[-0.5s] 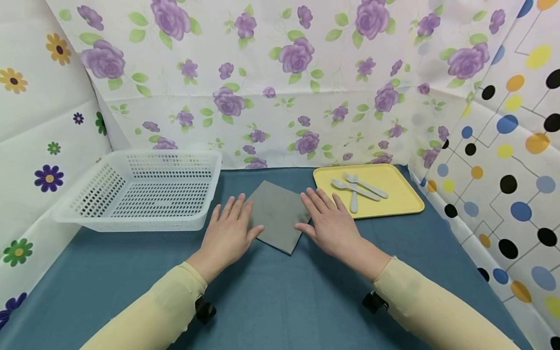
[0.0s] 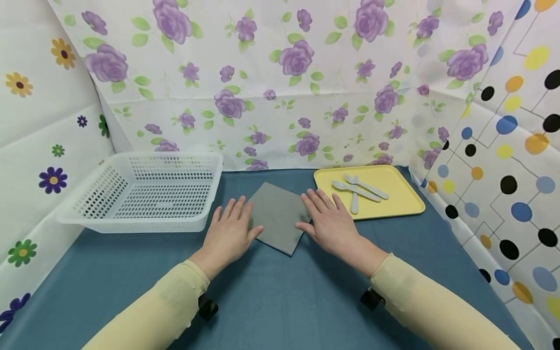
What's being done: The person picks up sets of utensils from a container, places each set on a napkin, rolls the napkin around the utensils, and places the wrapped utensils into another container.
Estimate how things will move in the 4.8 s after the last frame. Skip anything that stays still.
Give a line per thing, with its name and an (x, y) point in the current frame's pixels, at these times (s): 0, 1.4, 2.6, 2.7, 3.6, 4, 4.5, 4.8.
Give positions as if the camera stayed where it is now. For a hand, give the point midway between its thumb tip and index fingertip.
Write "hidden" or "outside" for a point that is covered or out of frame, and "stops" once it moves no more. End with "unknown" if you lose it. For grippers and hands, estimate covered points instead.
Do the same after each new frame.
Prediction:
gray napkin: (277, 218) (277, 218) (277, 218) (277, 218) (278, 221) (277, 222) (277, 229) (280, 235)
left hand: (254, 214) (253, 216) (256, 220) (256, 221) (253, 218) (245, 217) (243, 219) (244, 226)
right hand: (297, 210) (293, 208) (291, 209) (291, 209) (301, 208) (306, 204) (309, 213) (312, 218)

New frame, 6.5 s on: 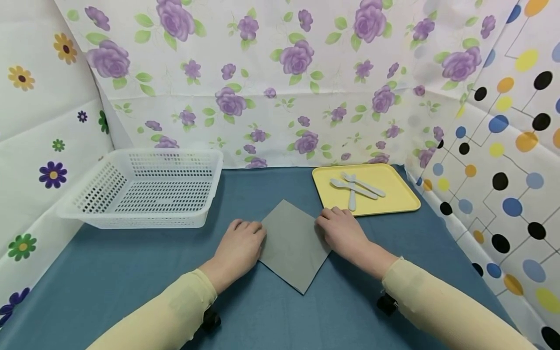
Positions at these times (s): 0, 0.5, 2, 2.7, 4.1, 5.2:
right hand: (316, 226) (311, 223) (330, 199) (340, 192) (349, 187) (354, 188)

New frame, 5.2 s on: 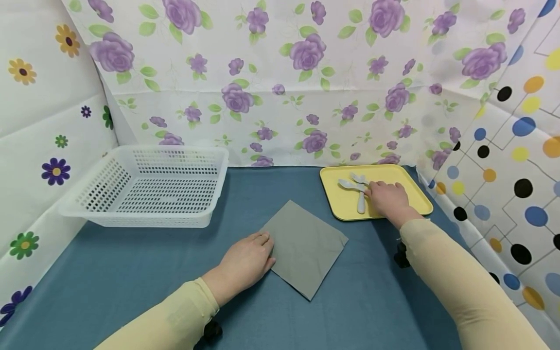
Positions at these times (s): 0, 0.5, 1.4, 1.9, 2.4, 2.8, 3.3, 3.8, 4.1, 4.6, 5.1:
pale plastic fork: (369, 184) (369, 185) (369, 186) (369, 187) (367, 187) (368, 186) (363, 185) (358, 185) (353, 186) (340, 192) (330, 200)
right hand: (363, 190) (370, 195) (368, 194) (365, 194) (365, 192) (366, 188) (362, 188) (354, 189) (348, 191) (337, 196) (327, 203)

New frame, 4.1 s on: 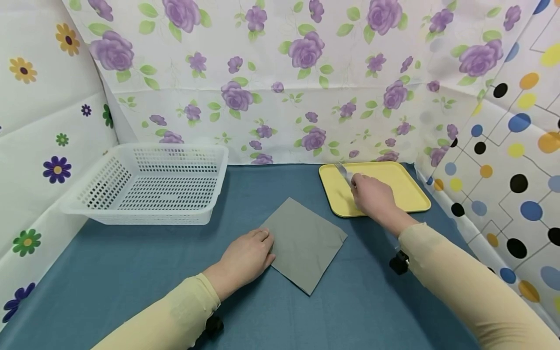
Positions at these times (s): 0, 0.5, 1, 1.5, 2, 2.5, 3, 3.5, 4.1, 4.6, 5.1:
pale plastic fork: (351, 183) (339, 189) (328, 196) (319, 204) (310, 210) (300, 216) (296, 218) (293, 219) (291, 220) stops
right hand: (347, 188) (336, 193) (326, 200) (317, 208) (308, 213) (298, 219) (293, 222) (290, 222) (288, 223) stops

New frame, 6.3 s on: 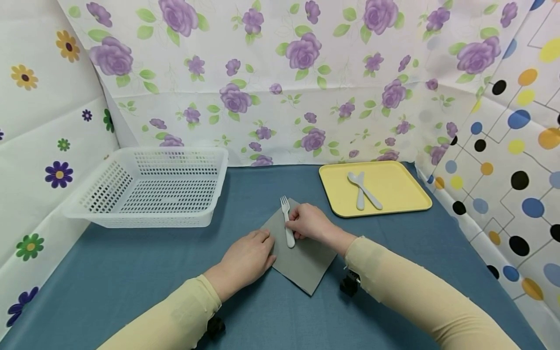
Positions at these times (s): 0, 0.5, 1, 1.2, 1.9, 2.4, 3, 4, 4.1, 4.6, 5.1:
right hand: (285, 225) (284, 225) (285, 225) (286, 225) (287, 224) (287, 224) (287, 225) (288, 225) (288, 225) (291, 221) (294, 218)

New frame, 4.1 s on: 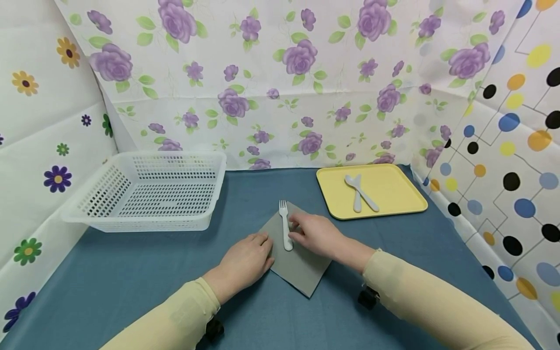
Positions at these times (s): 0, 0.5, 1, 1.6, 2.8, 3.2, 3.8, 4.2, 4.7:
right hand: (286, 227) (289, 223) (292, 220) (302, 213) (324, 199) (329, 196) (334, 192) (338, 190) (343, 187)

